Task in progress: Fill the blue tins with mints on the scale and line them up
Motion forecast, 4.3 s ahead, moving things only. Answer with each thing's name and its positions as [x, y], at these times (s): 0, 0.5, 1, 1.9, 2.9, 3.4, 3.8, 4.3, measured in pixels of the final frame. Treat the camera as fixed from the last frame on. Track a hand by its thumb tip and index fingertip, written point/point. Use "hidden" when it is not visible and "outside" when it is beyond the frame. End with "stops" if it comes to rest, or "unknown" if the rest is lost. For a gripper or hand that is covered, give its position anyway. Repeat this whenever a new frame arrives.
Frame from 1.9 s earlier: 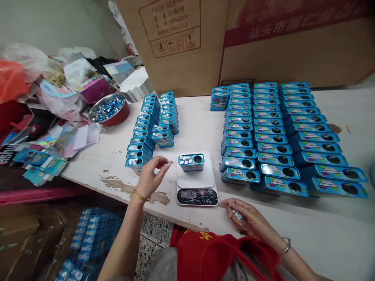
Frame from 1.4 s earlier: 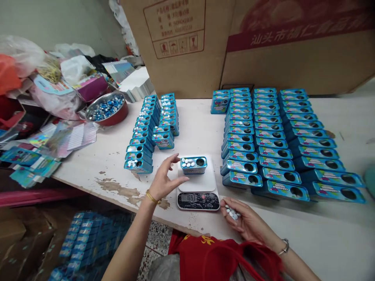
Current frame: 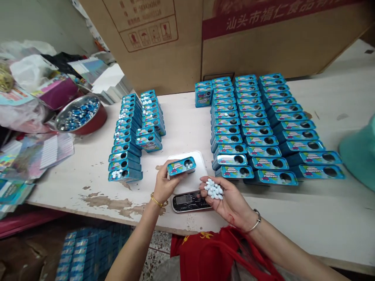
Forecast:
blue mint tin: [181, 168] [183, 167] [183, 167] [185, 175] [187, 175] [183, 168] stops
handful of white mints: [213, 189] [225, 203] [227, 204] [209, 188] [214, 187] [224, 199] [228, 206] [221, 199]
left hand: [186, 174]/[180, 162] [158, 176]/[155, 162] [163, 178]/[161, 168] [178, 181]/[188, 173] [183, 178]/[184, 167] [171, 175]/[164, 157] [153, 178]/[153, 174] [160, 181]/[160, 176]
right hand: [209, 179]/[203, 179] [222, 191]/[214, 189] [224, 193]/[214, 187] [205, 176]/[202, 173] [212, 178]/[206, 174] [221, 189]/[214, 184] [223, 197]/[216, 192] [214, 187]/[206, 184]

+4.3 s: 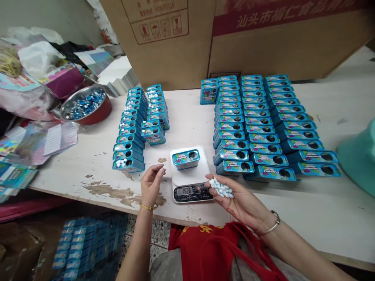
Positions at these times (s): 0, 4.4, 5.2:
blue mint tin: [153, 135] [197, 154] [191, 159]
left hand: [163, 170]/[163, 166] [200, 156]/[199, 155] [172, 163]/[171, 159]
right hand: [215, 177]/[208, 174] [275, 192]/[272, 199] unknown

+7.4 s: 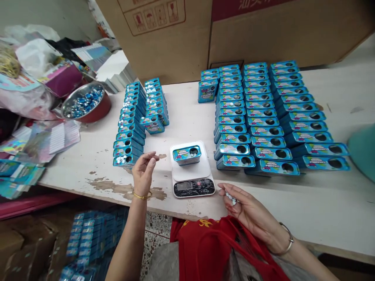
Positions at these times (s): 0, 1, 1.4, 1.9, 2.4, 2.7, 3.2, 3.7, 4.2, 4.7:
blue mint tin: [187, 155] [187, 155] [190, 127] [202, 92] [206, 95] stops
blue mint tin: [152, 124] [152, 124] [152, 124] [152, 124] [151, 123] [177, 141] [187, 155] [187, 155] [185, 155] [180, 159]
handful of white mints: [231, 198] [230, 184] [230, 177] [236, 190] [240, 202] [243, 208] [242, 209] [231, 203] [205, 178] [199, 175]
left hand: [155, 159]/[155, 153] [162, 165]/[162, 157] [190, 131]/[191, 120] [196, 95]/[199, 86] [153, 127]/[155, 126] [177, 142]/[175, 142] [182, 149]/[177, 141] [158, 163]/[157, 157] [189, 166]/[179, 143] [182, 169]/[191, 166]
right hand: [225, 187]/[220, 184] [189, 146]/[186, 144] [215, 162]/[207, 174] unknown

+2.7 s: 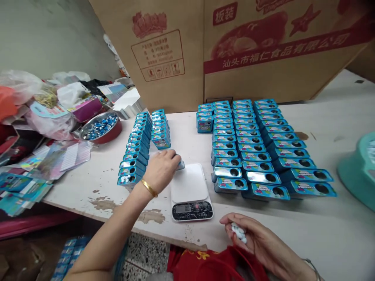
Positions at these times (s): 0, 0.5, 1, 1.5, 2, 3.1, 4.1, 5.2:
blue mint tin: [178, 164] [187, 177] [187, 177] [185, 177] [180, 180] [187, 177] [187, 177] [203, 126]
handful of white mints: [238, 233] [239, 235] [227, 227] [203, 200] [198, 197] [218, 207] [229, 225] [228, 213]
left hand: [178, 165]/[176, 165] [182, 171]/[177, 164] [161, 183]/[161, 178] [189, 187]/[180, 165] [182, 190]/[189, 188] [184, 186]/[175, 168] [227, 231]/[226, 237] [204, 128]/[205, 120]
right hand: [231, 218]/[225, 221] [230, 222]/[225, 223] [218, 222]/[213, 226] [201, 187]/[195, 192] [195, 185]/[194, 187] [215, 197]/[207, 194] [220, 211]/[216, 206] [220, 196]/[212, 203]

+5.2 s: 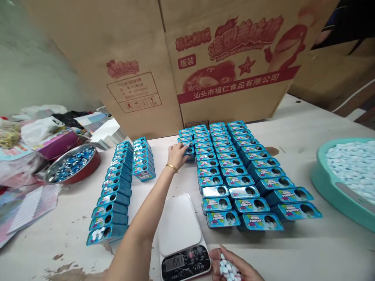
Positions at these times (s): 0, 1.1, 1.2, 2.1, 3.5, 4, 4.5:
blue mint tin: [144, 172] [181, 221] [180, 216] [175, 216] [175, 216] [188, 160] [189, 164]
handful of white mints: [229, 270] outside outside outside [200, 236] outside outside
left hand: [189, 155]/[189, 147] [180, 225]/[176, 221] [186, 224]/[180, 216] [196, 169]/[197, 159] [171, 244]/[161, 208] [187, 162]/[188, 154] [149, 169]/[148, 167]
right hand: [216, 243]/[209, 254] [221, 271]/outside [222, 270]/outside [231, 267]/[222, 269] [184, 240]/[185, 246] [209, 272]/outside [207, 280]/outside

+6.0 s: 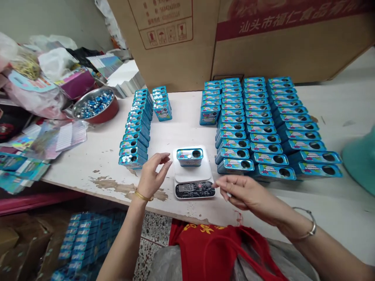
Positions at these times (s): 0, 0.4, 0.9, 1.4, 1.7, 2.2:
handful of white mints: [229, 194] [214, 181] hidden hidden hidden hidden
left hand: [171, 163]/[172, 156] [189, 167]/[179, 143] [187, 163]/[180, 145] [180, 163]/[175, 148] [177, 164]/[174, 152] [171, 165]/[170, 158]
right hand: [217, 182]/[216, 190] [204, 169]/[199, 175] [189, 150]/[192, 157] [187, 156]/[189, 148] [186, 149]/[195, 152] [187, 147]/[196, 153]

